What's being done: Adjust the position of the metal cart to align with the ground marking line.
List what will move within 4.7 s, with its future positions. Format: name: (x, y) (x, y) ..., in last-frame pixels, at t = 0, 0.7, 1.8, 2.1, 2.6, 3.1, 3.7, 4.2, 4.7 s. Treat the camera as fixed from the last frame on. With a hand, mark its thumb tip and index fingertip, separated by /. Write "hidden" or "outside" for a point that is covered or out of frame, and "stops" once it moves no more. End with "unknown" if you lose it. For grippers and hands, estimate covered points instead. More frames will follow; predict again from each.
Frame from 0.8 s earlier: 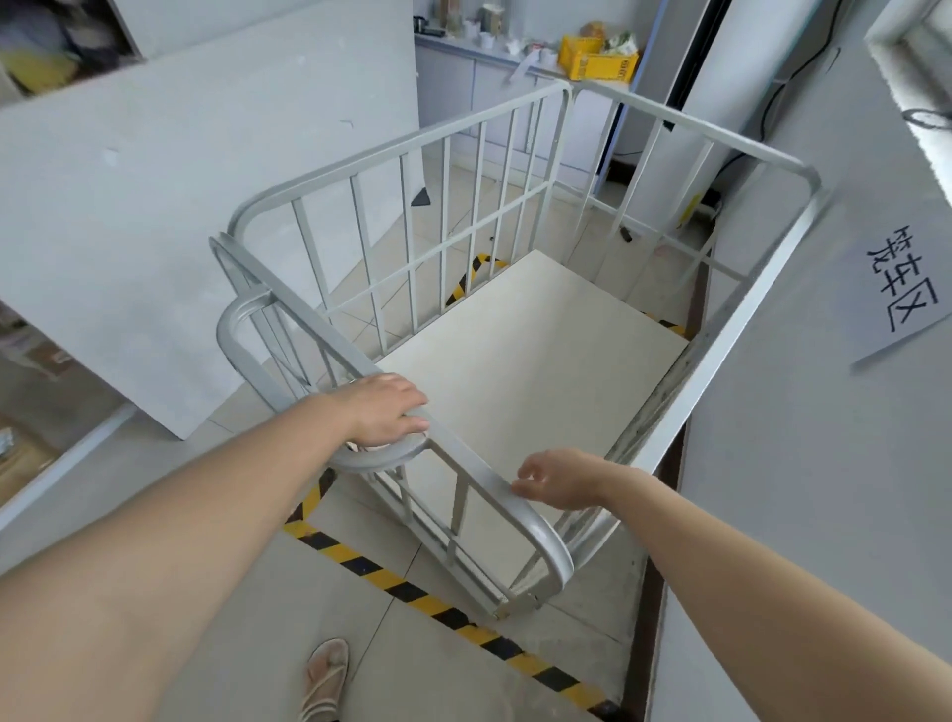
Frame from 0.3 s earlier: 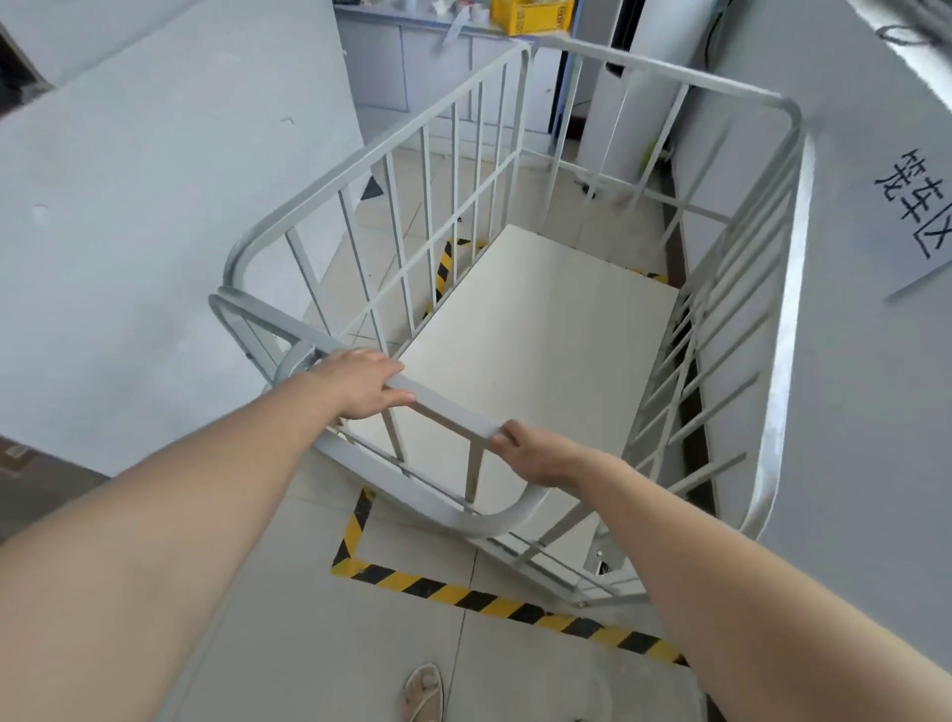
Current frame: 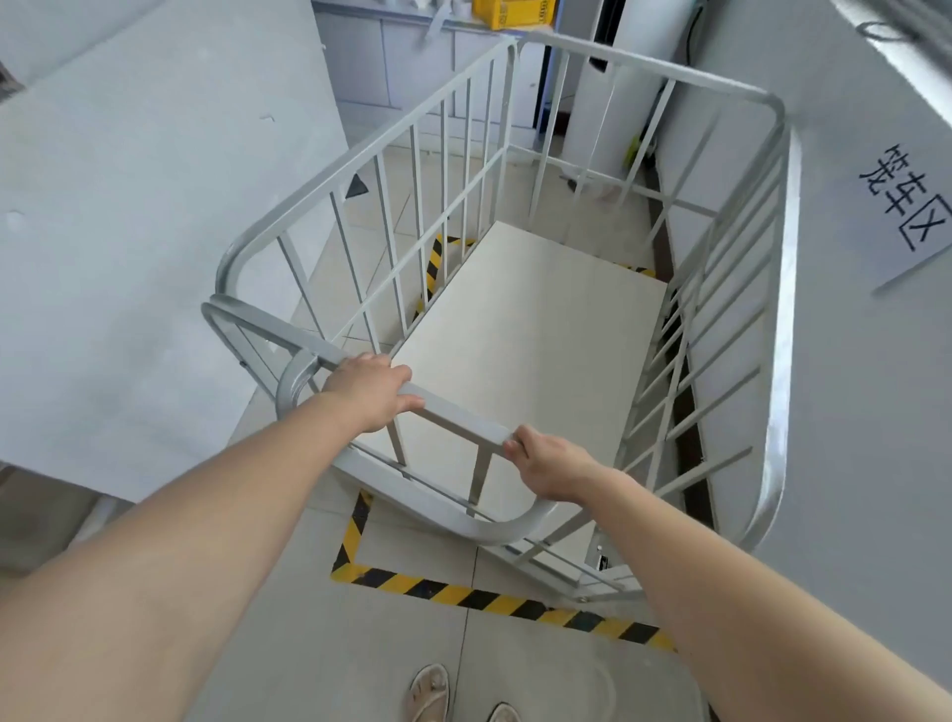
white metal cage cart: (518, 339) (510, 338) (502, 333) (499, 334) (486, 342) (475, 340) (499, 345) (554, 372) (620, 405)
left hand: (423, 398)/(402, 379) (424, 396)/(403, 381) (423, 398)/(402, 380) (409, 408)/(404, 368) (378, 421)/(353, 428) (390, 455)/(331, 462) (403, 467)/(344, 477) (478, 519)/(418, 532) (579, 568)/(509, 585)
right hand: (508, 438)/(521, 456) (507, 438)/(521, 455) (505, 438)/(519, 457) (507, 437)/(518, 450) (431, 453)/(447, 448) (414, 479)/(441, 524) (424, 490)/(461, 533) (510, 548)/(535, 568) (619, 596)/(625, 596)

